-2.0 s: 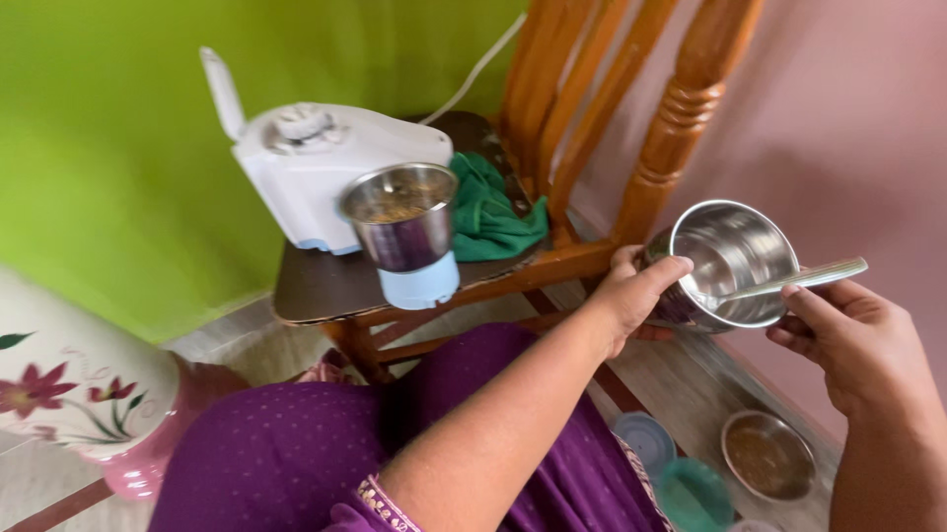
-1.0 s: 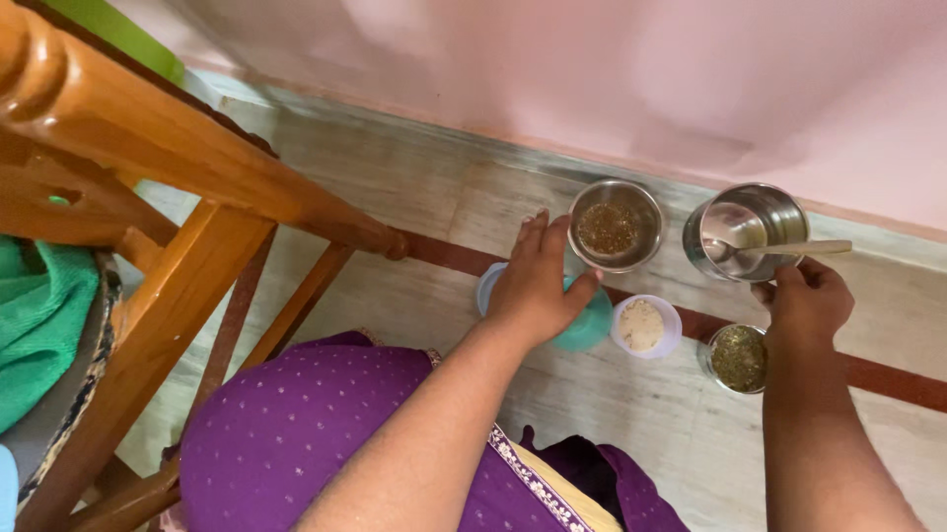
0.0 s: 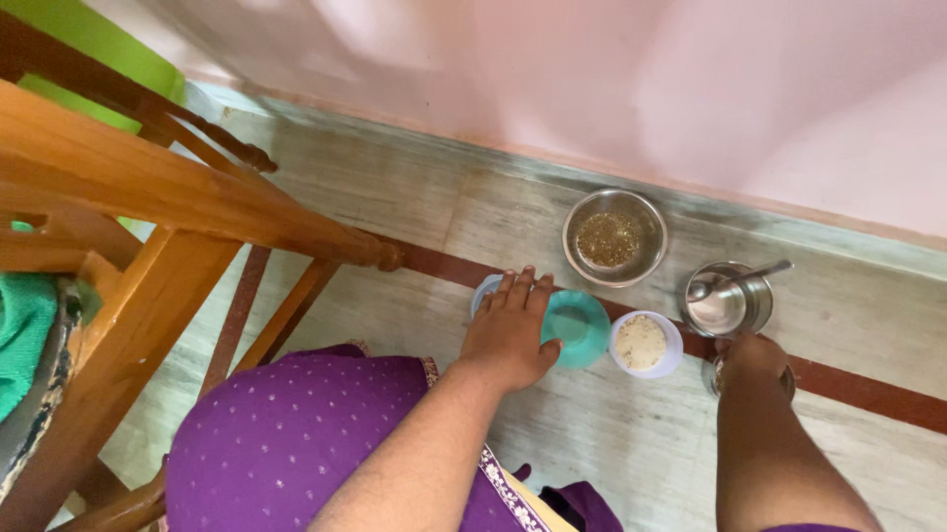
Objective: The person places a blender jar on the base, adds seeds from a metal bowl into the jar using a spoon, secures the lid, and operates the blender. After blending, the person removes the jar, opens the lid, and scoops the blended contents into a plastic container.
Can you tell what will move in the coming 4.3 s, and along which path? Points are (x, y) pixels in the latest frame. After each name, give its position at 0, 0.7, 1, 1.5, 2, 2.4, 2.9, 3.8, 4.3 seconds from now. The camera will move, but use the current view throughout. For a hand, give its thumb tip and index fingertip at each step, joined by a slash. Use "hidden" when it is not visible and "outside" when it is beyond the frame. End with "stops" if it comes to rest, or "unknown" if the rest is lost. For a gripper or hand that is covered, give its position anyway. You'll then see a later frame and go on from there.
small steel pot: (727, 300) (735, 323) stops
left hand: (555, 344)/(545, 276) (514, 331)/(517, 238) (404, 344)/(334, 217) outside outside unknown
right hand: (740, 330)/(732, 335) (653, 272)/(701, 231) (462, 229)/(492, 138) outside outside outside unknown

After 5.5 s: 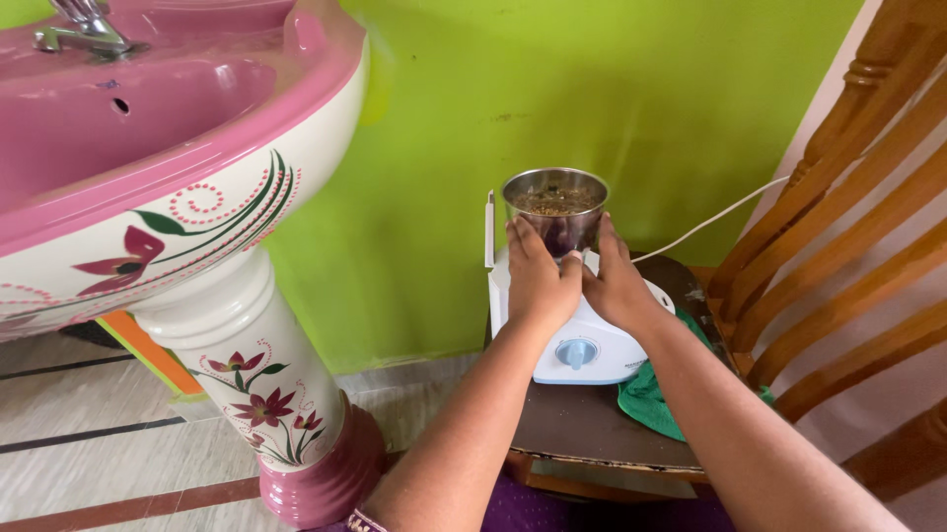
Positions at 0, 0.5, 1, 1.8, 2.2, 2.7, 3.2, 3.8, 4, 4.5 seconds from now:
light blue jar lid: hidden hidden outside outside outside outside outside outside (861, 361) (585, 173)
left hand: (576, 254)/(516, 216) (691, 353)/(696, 264) outside outside outside outside outside (884, 393)/(883, 376) (771, 290)/(762, 279) (564, 155)/(539, 132)
right hand: (574, 262)/(611, 213) (705, 378)/(766, 293) outside outside outside outside outside outside (825, 440)/(877, 345) (583, 224)/(592, 159)

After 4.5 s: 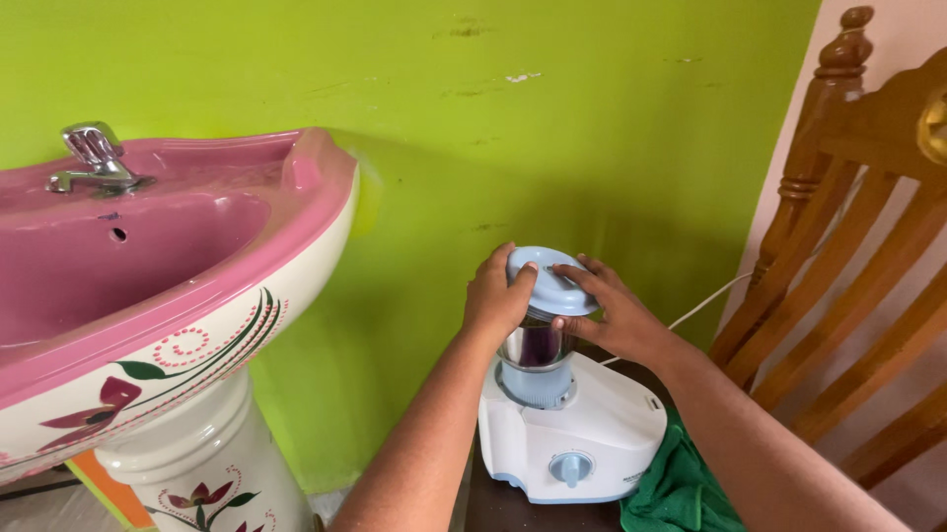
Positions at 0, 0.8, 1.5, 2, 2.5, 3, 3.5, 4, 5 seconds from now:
light blue jar lid: (550, 281) (528, 287) (534, 296) stops
blue blender dial: (570, 468) (570, 468) (570, 468) (570, 468) (570, 468) (567, 452) stops
left hand: (531, 264)/(509, 243) (503, 282)/(494, 264) (505, 296)/(493, 282) (533, 287)/(522, 271) (567, 335)/(554, 285) (568, 345)/(558, 287) (558, 350)/(554, 284) (545, 346)/(551, 286) (557, 346)/(550, 282)
right hand: (553, 327)/(557, 266) (534, 313)/(538, 281) (542, 322)/(541, 290) (585, 301)/(594, 275) (581, 435)/(592, 434) (563, 461)/(583, 468) (560, 460)/(581, 486) (562, 458)/(587, 478) (568, 446)/(555, 477)

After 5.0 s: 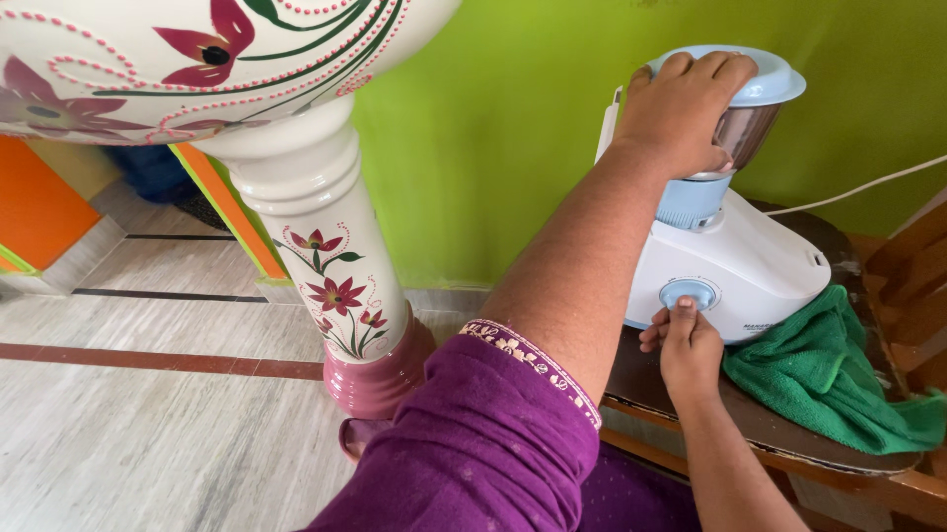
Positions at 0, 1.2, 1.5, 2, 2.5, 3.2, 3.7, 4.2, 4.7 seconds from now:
right hand: (686, 294)/(657, 324) (687, 295)/(663, 315) (695, 297)/(659, 312) (701, 298)/(655, 304) (691, 296)/(649, 312) (673, 299)/(663, 310) (671, 298)/(666, 306) (665, 302)/(673, 317) (670, 304)/(685, 316)

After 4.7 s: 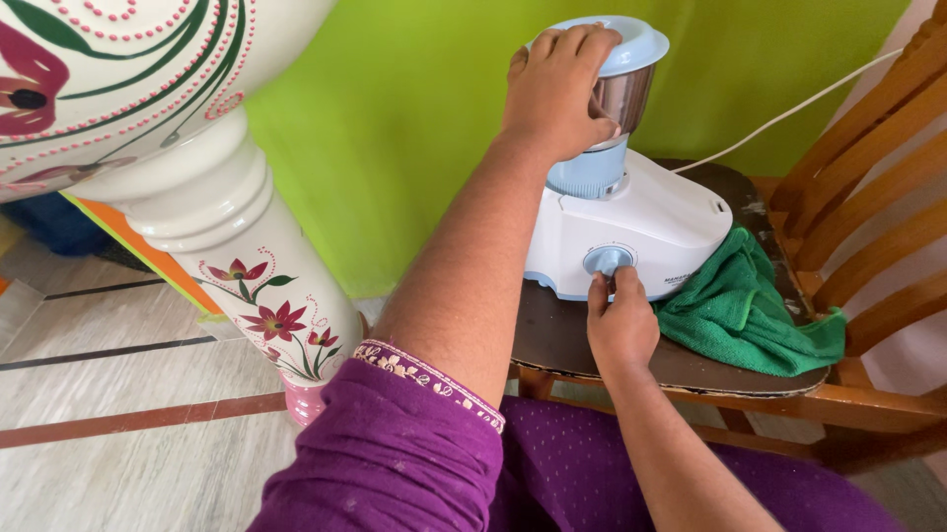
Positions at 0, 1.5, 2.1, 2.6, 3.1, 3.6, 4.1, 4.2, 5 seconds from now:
steel blender jar with blue base: (610, 115) (602, 90) (671, 199) (649, 339) (643, 331) (649, 342) (646, 344) (645, 343) (649, 333)
light blue jar lid: (607, 44) (606, 14) (693, 105) (665, 278) (662, 273) (664, 282) (658, 286) (657, 285) (835, 247)
left hand: (606, 132)/(613, 37) (652, 77)/(522, 41) (745, 183)/(629, 100) (644, 326)/(576, 247) (582, 280)/(587, 273) (678, 357)/(610, 252) (665, 358)/(610, 255) (663, 362)/(611, 256) (661, 371)/(616, 260)
right hand: (597, 275)/(614, 284) (661, 28)/(670, 22) (824, 114)/(801, 96) (716, 325)/(745, 269) (698, 328)/(738, 288) (669, 339)/(685, 269) (663, 325)/(679, 280) (668, 321)/(683, 279) outside/(892, 269)

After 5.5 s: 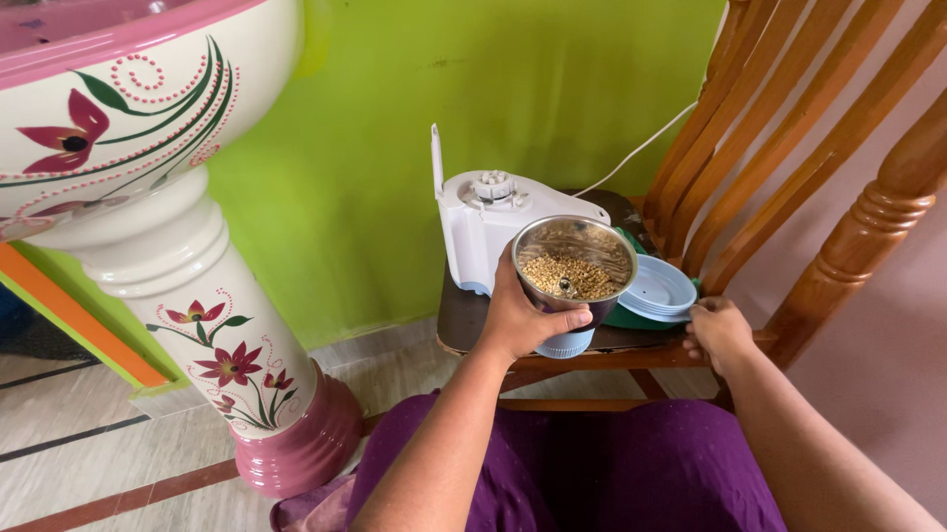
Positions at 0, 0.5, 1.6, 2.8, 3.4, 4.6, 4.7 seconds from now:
steel blender jar with blue base: (571, 281) (718, 271) outside outside outside (929, 469) (915, 436)
left hand: (590, 317)/(536, 233) (723, 344)/(664, 214) (882, 519)/(862, 483) (855, 515)/(831, 484) (866, 504)/(845, 498) (869, 432)/(864, 440) (844, 402)/(837, 407)
right hand: (693, 307)/(698, 304) (849, 273)/(793, 291) outside outside outside outside outside

